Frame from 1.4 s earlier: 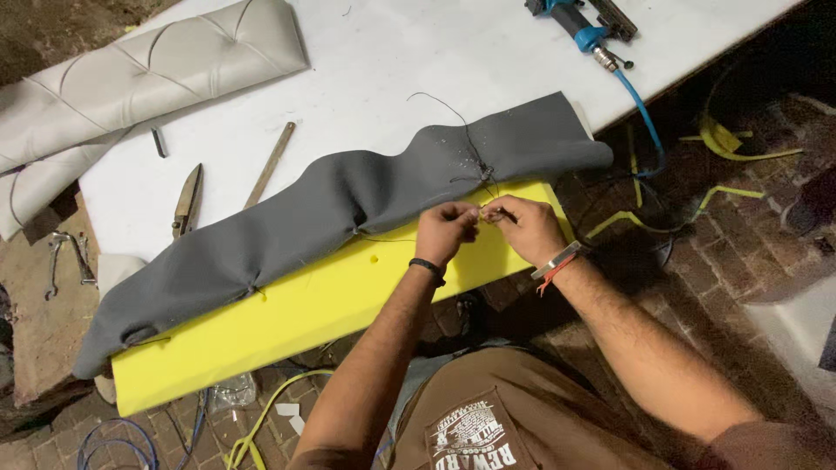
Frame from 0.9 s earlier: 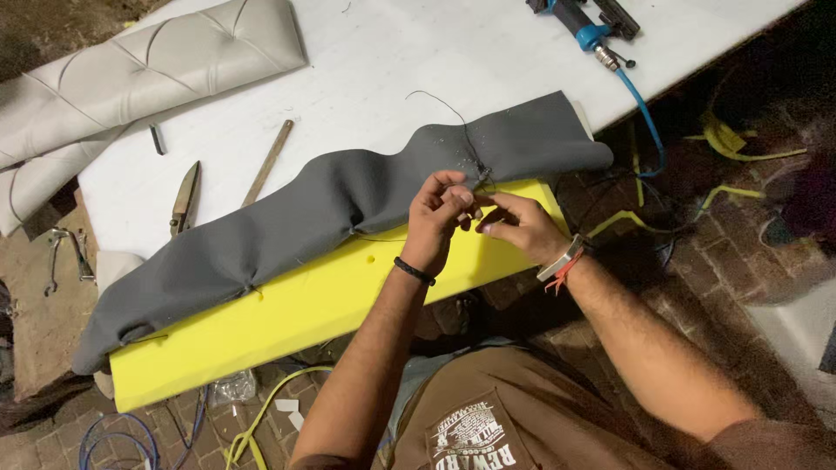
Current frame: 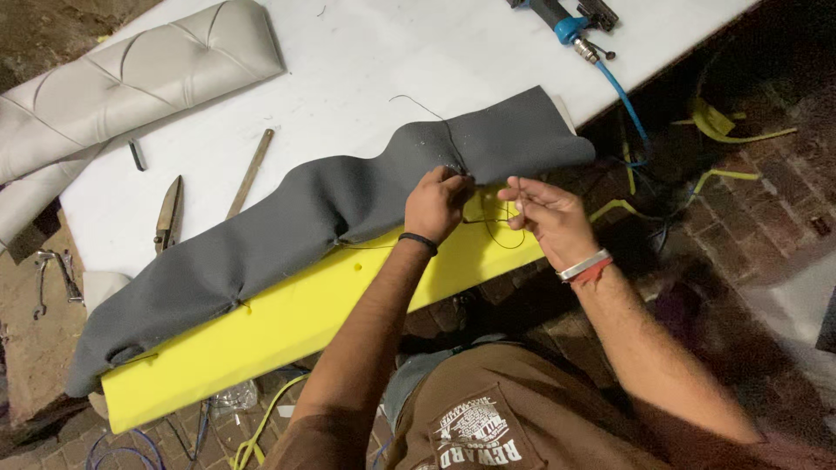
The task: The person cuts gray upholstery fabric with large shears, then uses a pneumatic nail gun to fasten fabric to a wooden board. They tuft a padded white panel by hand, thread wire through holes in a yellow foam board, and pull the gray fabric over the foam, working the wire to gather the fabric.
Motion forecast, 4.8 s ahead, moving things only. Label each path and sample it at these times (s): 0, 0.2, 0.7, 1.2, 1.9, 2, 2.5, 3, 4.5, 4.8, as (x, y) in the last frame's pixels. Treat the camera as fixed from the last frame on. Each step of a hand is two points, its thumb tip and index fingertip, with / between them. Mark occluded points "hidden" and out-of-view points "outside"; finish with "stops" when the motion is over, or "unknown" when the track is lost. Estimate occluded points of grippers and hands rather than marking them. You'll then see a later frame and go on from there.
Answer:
long metal needle with wire loop: (481, 221) (481, 219) (482, 219) hidden hidden hidden hidden (433, 189) (442, 191) (427, 275)
thin black tufting thread: (452, 144) (494, 225) (483, 206) (396, 232) (376, 221) (375, 220) (388, 218) (427, 204) (515, 196) (466, 204)
left hand: (467, 191)/(471, 185) (457, 216)/(456, 218) (464, 247)/(457, 248) (345, 278)/(353, 291) (298, 269)/(315, 278) (301, 275)/(318, 282) (352, 266)/(353, 261) (455, 239)/(459, 239) (473, 183)/(453, 175) (455, 247)/(445, 247)
right hand: (523, 200)/(515, 183) (526, 190)/(508, 187) (537, 182)/(513, 186) (456, 208)/(441, 188) (431, 178)/(435, 176) (434, 177)/(440, 176) (423, 178)/(422, 176) (478, 177)/(480, 181) (607, 260)/(606, 254) (563, 245)/(514, 227)

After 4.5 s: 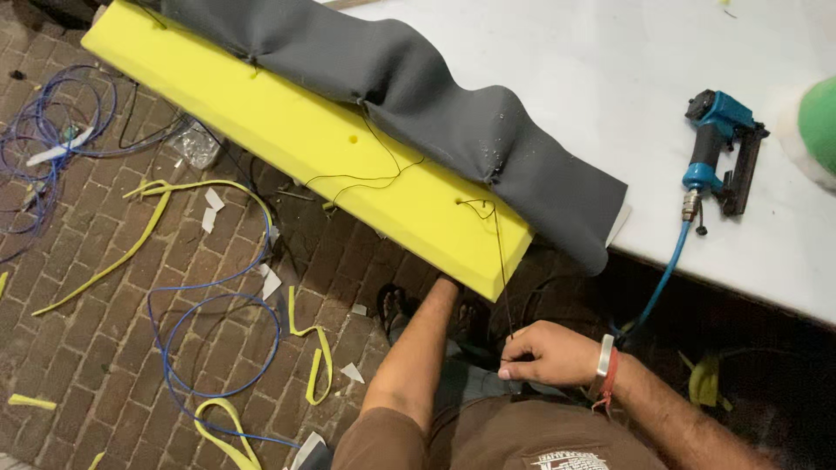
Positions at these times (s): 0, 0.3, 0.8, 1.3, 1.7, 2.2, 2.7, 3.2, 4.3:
long metal needle with wire loop: (470, 202) (391, 239) (262, 299) (369, 202) (443, 18) (352, 104) (355, 141) (334, 130) (336, 145)
thin black tufting thread: (500, 261) (465, 225) (459, 192) (459, 192) hidden hidden hidden hidden hidden
thin black tufting thread: (372, 179) (372, 179) (372, 179) (372, 179) (372, 179) (372, 179) (372, 179) (347, 194) (363, 182)
left hand: (497, 225)/(494, 204) (435, 248)/(430, 241) (274, 296)/(283, 296) (322, 148)/(325, 139) (350, 177)/(351, 179) (336, 189)/(332, 191) (354, 142)/(349, 121) (313, 121)/(325, 122) (348, 181)/(350, 187)
right hand: (501, 377)/(508, 373) (490, 332)/(479, 282) (442, 260)/(436, 246) (380, 194)/(381, 188) (395, 92)/(396, 90) (354, 134)/(357, 127) (366, 154)/(366, 146) (355, 153)/(358, 131) (368, 151)/(357, 137)

